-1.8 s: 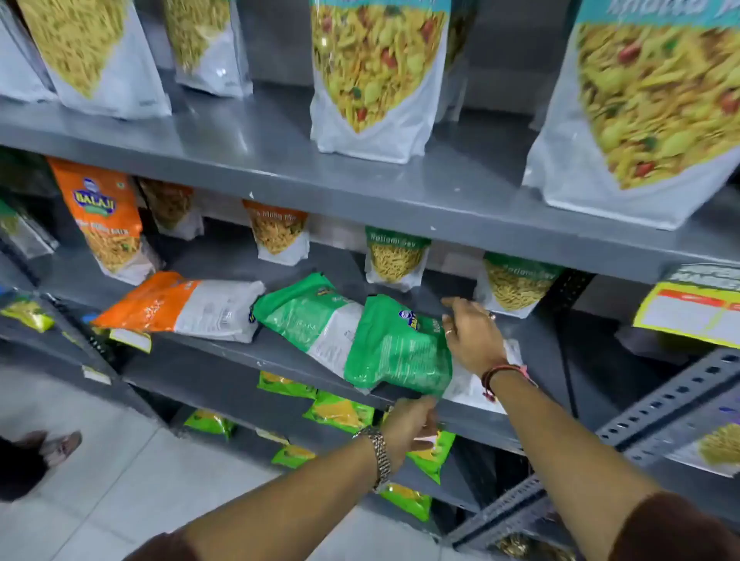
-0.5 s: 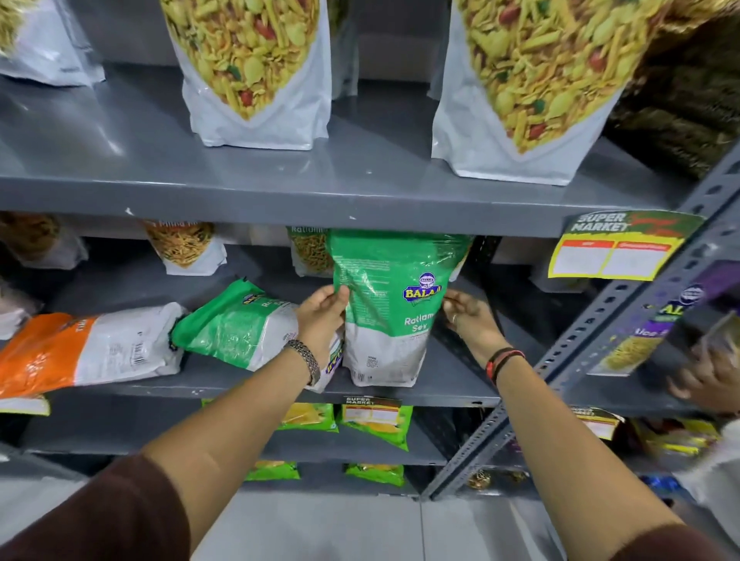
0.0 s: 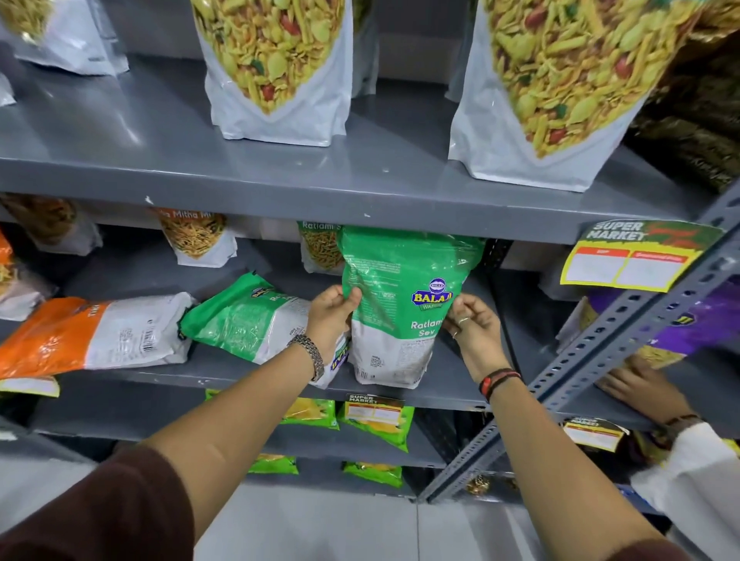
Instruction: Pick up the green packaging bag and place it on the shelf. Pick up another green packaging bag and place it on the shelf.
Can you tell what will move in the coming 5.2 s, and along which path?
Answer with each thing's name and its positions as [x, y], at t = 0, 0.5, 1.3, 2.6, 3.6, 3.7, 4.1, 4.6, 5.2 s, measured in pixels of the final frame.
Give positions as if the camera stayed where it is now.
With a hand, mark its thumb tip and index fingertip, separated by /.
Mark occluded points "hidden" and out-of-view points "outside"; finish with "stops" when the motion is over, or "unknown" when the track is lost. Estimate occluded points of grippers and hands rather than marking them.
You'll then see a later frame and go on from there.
green Balaji snack bag: [401, 305] [407, 298] [425, 317] [442, 295] [475, 311] stops
green Balaji snack bag: [261, 324] [261, 324] [261, 324] [261, 324] [272, 319] [264, 304] [258, 287] [261, 295] [260, 301]
left hand: [360, 291]/[360, 295] [356, 287]/[359, 292] [387, 297]/[393, 311] [354, 368]/[363, 363] [234, 336]/[243, 339] [222, 316]/[221, 321] [200, 275]/[205, 280] [228, 312]/[229, 318] [213, 291]/[225, 305]
right hand: [452, 304]/[446, 305] [462, 298]/[450, 298] [465, 343]/[448, 350] [422, 368]/[416, 372] [315, 298]/[311, 298] [325, 297]/[309, 291] [315, 299]/[306, 294] [316, 327]/[302, 324] [308, 321]/[300, 323]

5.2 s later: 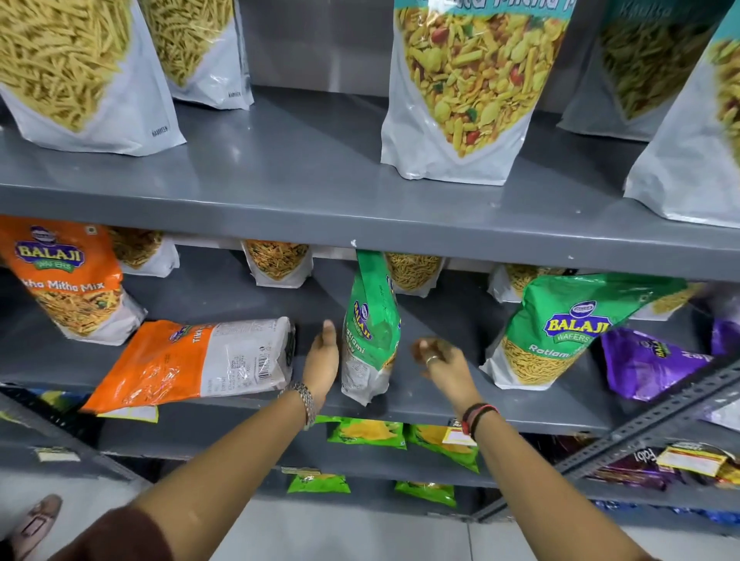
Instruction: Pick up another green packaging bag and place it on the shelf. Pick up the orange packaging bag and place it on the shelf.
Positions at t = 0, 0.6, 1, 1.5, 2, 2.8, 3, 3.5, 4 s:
green Balaji snack bag: [372, 327] [375, 318] [374, 310] [397, 309] stops
orange Balaji snack bag: [194, 362] [194, 362] [194, 362] [194, 362] [205, 360] [214, 303] [221, 299] [230, 305] [230, 306]
left hand: [330, 319]/[328, 330] [348, 356]/[355, 349] [325, 313]/[340, 317] [266, 387]/[292, 395] [178, 382]/[188, 390] [152, 284]/[162, 292] [151, 281]/[173, 287] [200, 332]/[220, 342] [209, 308]/[228, 324]
right hand: [422, 347]/[412, 350] [430, 292]/[394, 304] [443, 322]/[407, 333] [323, 354]/[311, 353] [217, 308]/[228, 323] [276, 315]/[268, 317] [278, 315]/[272, 310] [273, 337]/[260, 348] [230, 338]/[210, 352]

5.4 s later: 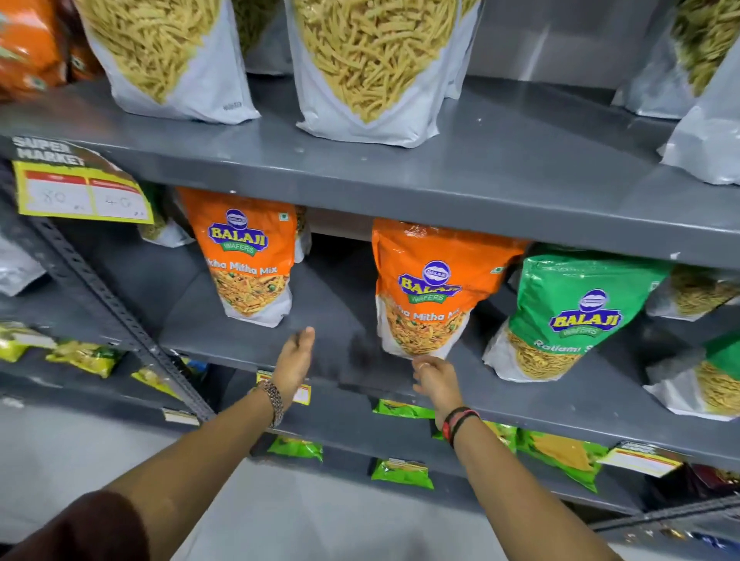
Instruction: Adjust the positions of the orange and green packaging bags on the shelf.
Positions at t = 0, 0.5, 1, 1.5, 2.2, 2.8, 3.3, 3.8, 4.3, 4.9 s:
green Balaji snack bag: [575, 316] [575, 316] [575, 316] [575, 316] [575, 316] [575, 316] [575, 316] [554, 316] [589, 320] [636, 328]
orange Balaji snack bag: [434, 288] [425, 289] [425, 289] [425, 289] [425, 289] [414, 290] stops
left hand: [313, 329]/[318, 336] [216, 306]/[204, 288] [236, 301]/[227, 283] [225, 312]/[212, 300] [374, 338]/[360, 315] [382, 349]/[379, 325] [396, 374]/[398, 368] [510, 379]/[493, 347] [518, 390]/[514, 344] [552, 382]/[541, 349]
right hand: [414, 365]/[405, 364] [275, 309]/[302, 297] [267, 290]/[271, 292] [287, 308]/[301, 305] [439, 352]/[468, 334] [422, 355]/[445, 324] [511, 408]/[520, 391] [579, 360]/[582, 344] [604, 365]/[599, 348] [639, 372]/[626, 355]

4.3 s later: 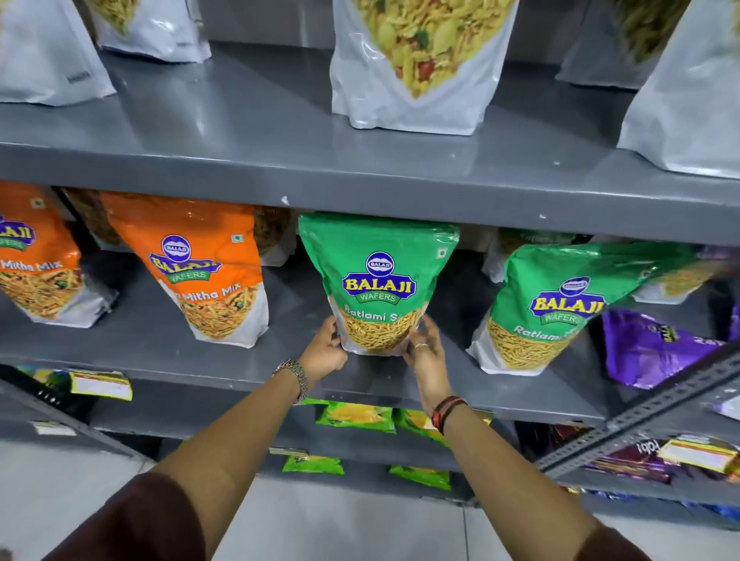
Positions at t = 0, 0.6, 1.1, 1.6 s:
green Balaji snack bag: [378, 285] [413, 289] stops
left hand: [338, 363]/[346, 318] [372, 352]/[371, 320] [376, 372]/[368, 358] [480, 366]/[463, 332]
right hand: [411, 330]/[415, 314] [448, 334]/[446, 319] [457, 366]/[451, 352] [557, 354]/[556, 341]

